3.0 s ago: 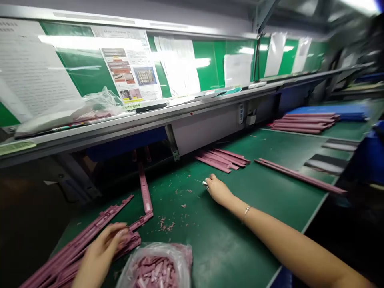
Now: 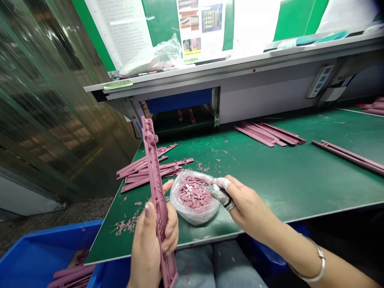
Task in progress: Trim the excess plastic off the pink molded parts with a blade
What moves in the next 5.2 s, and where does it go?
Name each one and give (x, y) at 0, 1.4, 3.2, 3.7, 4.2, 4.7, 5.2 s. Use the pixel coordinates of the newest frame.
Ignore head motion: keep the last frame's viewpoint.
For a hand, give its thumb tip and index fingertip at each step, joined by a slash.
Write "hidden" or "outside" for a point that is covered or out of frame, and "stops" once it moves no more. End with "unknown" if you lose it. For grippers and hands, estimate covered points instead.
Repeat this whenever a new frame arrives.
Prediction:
small trimming blade: (211, 188) (210, 214) (223, 168) (220, 164) (220, 161) (207, 179) (188, 215)
long pink molded part: (158, 200) (166, 187) hidden hidden hidden (195, 209) (160, 173)
left hand: (151, 199)/(169, 184) (165, 197)/(176, 180) unknown
right hand: (233, 200)/(214, 192) (230, 223)/(209, 212) (236, 175)/(222, 159) (233, 170)/(221, 154) (240, 175)/(226, 172) (204, 183)/(209, 186) (175, 243)/(187, 232)

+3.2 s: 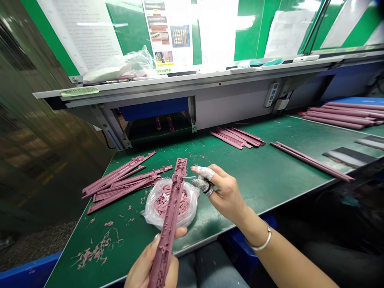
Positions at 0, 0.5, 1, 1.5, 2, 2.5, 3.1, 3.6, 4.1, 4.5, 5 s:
small trimming blade: (193, 178) (191, 174) (192, 170) (181, 189) (161, 231) (184, 213) (190, 222) (184, 206) (179, 206) (159, 283) (173, 257)
long pink molded part: hidden hidden hidden (168, 223) (129, 190) (129, 209) (130, 225) (145, 240) (161, 257) (152, 234) (131, 206)
right hand: (206, 183)/(192, 169) (203, 178)/(191, 164) (211, 182)/(198, 180) (178, 194)/(183, 196) (145, 267)/(159, 251) (204, 223)/(192, 230) (198, 224)/(194, 232) (192, 215)/(191, 220) (180, 215)/(180, 219) outside/(167, 286) (183, 267)/(168, 276)

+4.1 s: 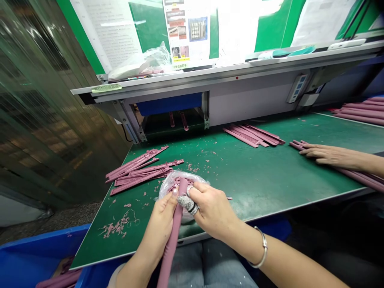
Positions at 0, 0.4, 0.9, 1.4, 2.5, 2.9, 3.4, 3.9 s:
small trimming blade: (190, 194) (170, 256) (184, 236) (185, 231) (184, 233) (187, 224) (186, 229) (194, 235)
long pink molded part: (174, 234) (165, 216) (149, 189) (140, 190) (170, 196) (165, 196) (158, 193) (154, 189)
left hand: (181, 186)/(188, 196) (165, 158)/(173, 160) (141, 178)/(152, 174) (139, 191)/(149, 182) (171, 184)/(178, 183) (165, 183)/(172, 179) (157, 181)/(163, 188) (153, 186)/(161, 181)
right hand: (191, 203)/(191, 206) (178, 268)/(177, 260) (192, 246)/(179, 250) (205, 236)/(186, 231) (206, 229)/(183, 223) (206, 227)/(192, 225) (205, 240)/(189, 231) (180, 241)/(189, 243)

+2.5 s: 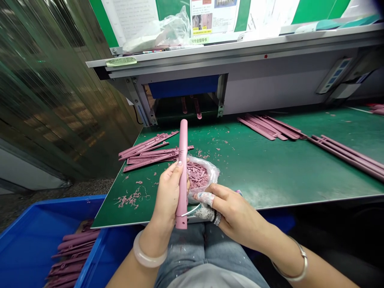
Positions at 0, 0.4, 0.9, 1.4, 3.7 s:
small trimming blade: (194, 210) (198, 202) (196, 207) (205, 211) (247, 149)
long pink molded part: (182, 174) (179, 169) (173, 167) (172, 161) (272, 131)
left hand: (185, 162)/(190, 163) (179, 161)/(185, 159) (172, 157)/(176, 166) (168, 162)/(174, 159) unknown
right hand: (216, 209)/(194, 201) (216, 207)/(202, 203) (214, 218)/(199, 209) (191, 215)/(200, 218) (247, 151)/(246, 142)

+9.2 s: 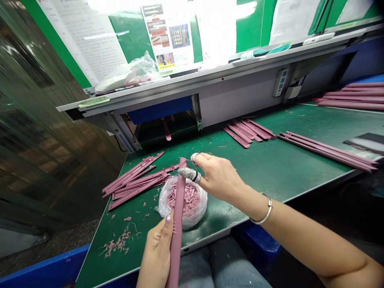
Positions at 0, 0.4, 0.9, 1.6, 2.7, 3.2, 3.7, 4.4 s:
small trimming blade: (193, 162) (173, 226) (192, 216) (197, 219) (194, 197) (177, 246) (194, 239) (206, 216)
long pink molded part: (178, 224) (161, 208) (163, 190) (150, 205) hidden (169, 222) (159, 197) (148, 216)
left hand: (174, 211)/(184, 210) (158, 187)/(167, 183) (169, 205)/(174, 190) (170, 219)/(182, 205) unknown
right hand: (189, 171)/(195, 169) (172, 257)/(177, 247) (178, 233)/(188, 226) (209, 221)/(202, 225) (196, 201)/(199, 206) (182, 261)/(181, 258) (198, 245)/(199, 251) (216, 214)/(209, 221)

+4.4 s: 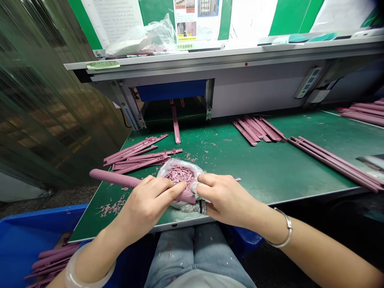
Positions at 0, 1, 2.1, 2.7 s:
small trimming blade: (199, 197) (205, 172) (194, 185) (200, 187)
long pink molded part: (143, 186) (166, 210) (160, 217) (164, 233)
left hand: (173, 196)/(186, 186) (187, 203)/(187, 187) (173, 188)/(177, 211) (176, 184)/(190, 194)
right hand: (210, 197)/(202, 202) (209, 173)/(207, 175) (207, 193)/(196, 196) (211, 192)/(194, 184)

